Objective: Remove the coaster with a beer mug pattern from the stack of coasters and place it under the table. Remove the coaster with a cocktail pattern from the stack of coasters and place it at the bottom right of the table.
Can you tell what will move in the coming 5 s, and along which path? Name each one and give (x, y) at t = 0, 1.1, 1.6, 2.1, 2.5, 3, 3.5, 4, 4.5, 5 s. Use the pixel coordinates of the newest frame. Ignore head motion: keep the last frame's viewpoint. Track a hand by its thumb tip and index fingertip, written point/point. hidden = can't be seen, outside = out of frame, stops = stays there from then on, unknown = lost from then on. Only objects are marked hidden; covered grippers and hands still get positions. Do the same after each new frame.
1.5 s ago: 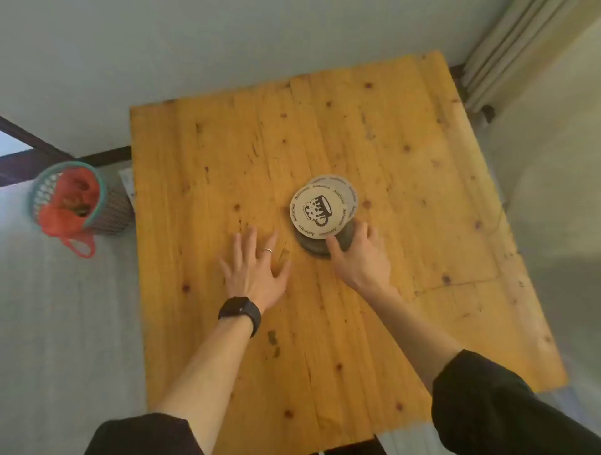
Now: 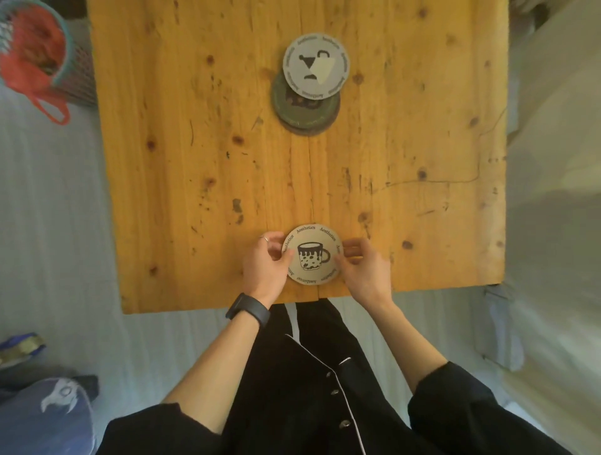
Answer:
light grey coaster with cocktail-like teapot pattern: (316, 67) (316, 67) (316, 67) (316, 67) (316, 67) (337, 72) (513, 196) outside outside (578, 63)
left hand: (294, 248)/(286, 236) (293, 253)/(286, 235) (294, 245)/(286, 226) (294, 247)/(288, 225) (303, 139)/(293, 109) (303, 139)/(299, 108) (486, 197)/(479, 187) outside/(595, 211) (583, 183)/(570, 188) (527, 104)/(511, 118)
right hand: (335, 253)/(343, 245) (345, 254)/(347, 242) (347, 244)/(342, 230) (344, 242)/(341, 231) (334, 91)/(359, 90) (351, 78)/(358, 80) (502, 221)/(513, 212) outside outside (566, 41)/(554, 40)

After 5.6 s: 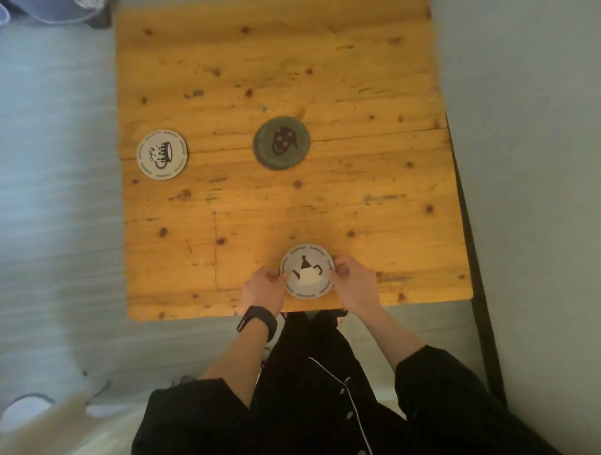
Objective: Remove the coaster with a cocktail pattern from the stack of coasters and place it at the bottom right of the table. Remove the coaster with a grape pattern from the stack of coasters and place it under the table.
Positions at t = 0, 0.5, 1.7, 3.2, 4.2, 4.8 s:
light grey coaster with cocktail-like teapot pattern: (307, 271) (287, 275) (293, 270) stops
green coaster with dotted teapot pattern: (282, 143) (282, 143) (282, 143) (440, 265) (493, 182) (404, 132)
left hand: (285, 271)/(279, 271) (266, 275)/(261, 276) (271, 265)/(268, 256) (422, 264)/(409, 248) (486, 194)/(464, 197) (405, 149)/(401, 159)
right hand: (329, 269)/(335, 265) (308, 272)/(312, 272) (312, 268)/(313, 267) (447, 282)/(447, 277) (521, 168)/(527, 165) (412, 109)/(411, 106)

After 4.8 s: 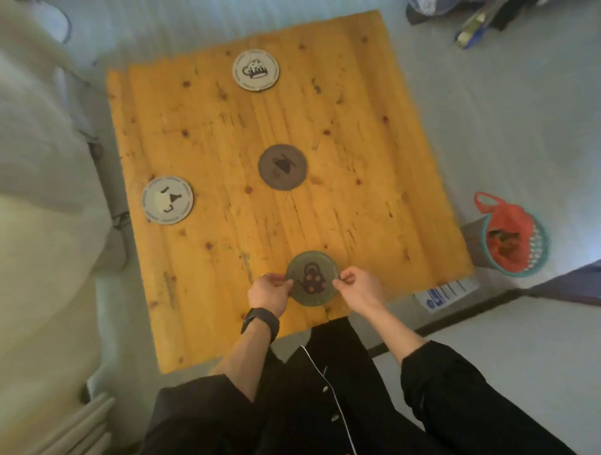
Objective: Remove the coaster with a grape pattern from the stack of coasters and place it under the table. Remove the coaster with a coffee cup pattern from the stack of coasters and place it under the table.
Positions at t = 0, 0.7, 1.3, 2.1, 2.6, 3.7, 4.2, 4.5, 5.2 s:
brown coaster with coffee cup pattern: (283, 167) (283, 167) (283, 167) (283, 167) (281, 167) (511, 248) (531, 214) (491, 166) (418, 134)
left hand: (291, 278)/(284, 279) (298, 280)/(295, 282) (299, 285)/(290, 286) (275, 195)/(250, 175) (274, 192)/(249, 174) (503, 232)/(491, 221) (518, 207)/(501, 208) (475, 171)/(460, 177) (421, 151)/(413, 154)
right hand: (333, 279)/(338, 279) (337, 273)/(342, 274) (339, 276)/(345, 273) (299, 181)/(310, 165) (290, 172)/(303, 164) (540, 240)/(523, 240) (552, 210)/(549, 205) (506, 158)/(515, 154) (421, 115)/(416, 114)

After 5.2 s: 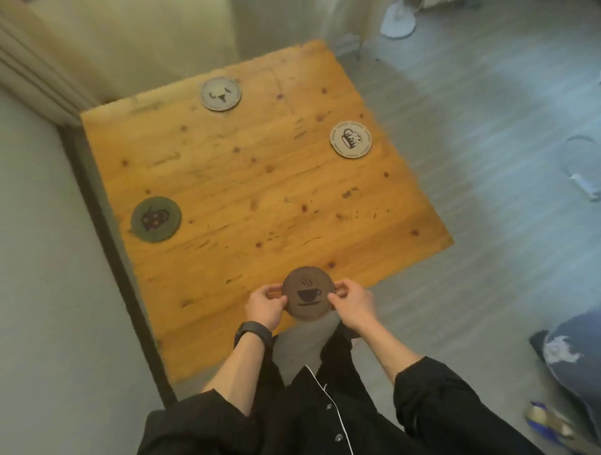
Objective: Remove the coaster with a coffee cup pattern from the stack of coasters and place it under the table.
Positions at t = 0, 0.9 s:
brown coaster with coffee cup pattern: (308, 293) (313, 276)
left hand: (285, 294)/(283, 288) (287, 280)/(288, 282)
right hand: (327, 291)/(331, 288) (332, 270)/(333, 269)

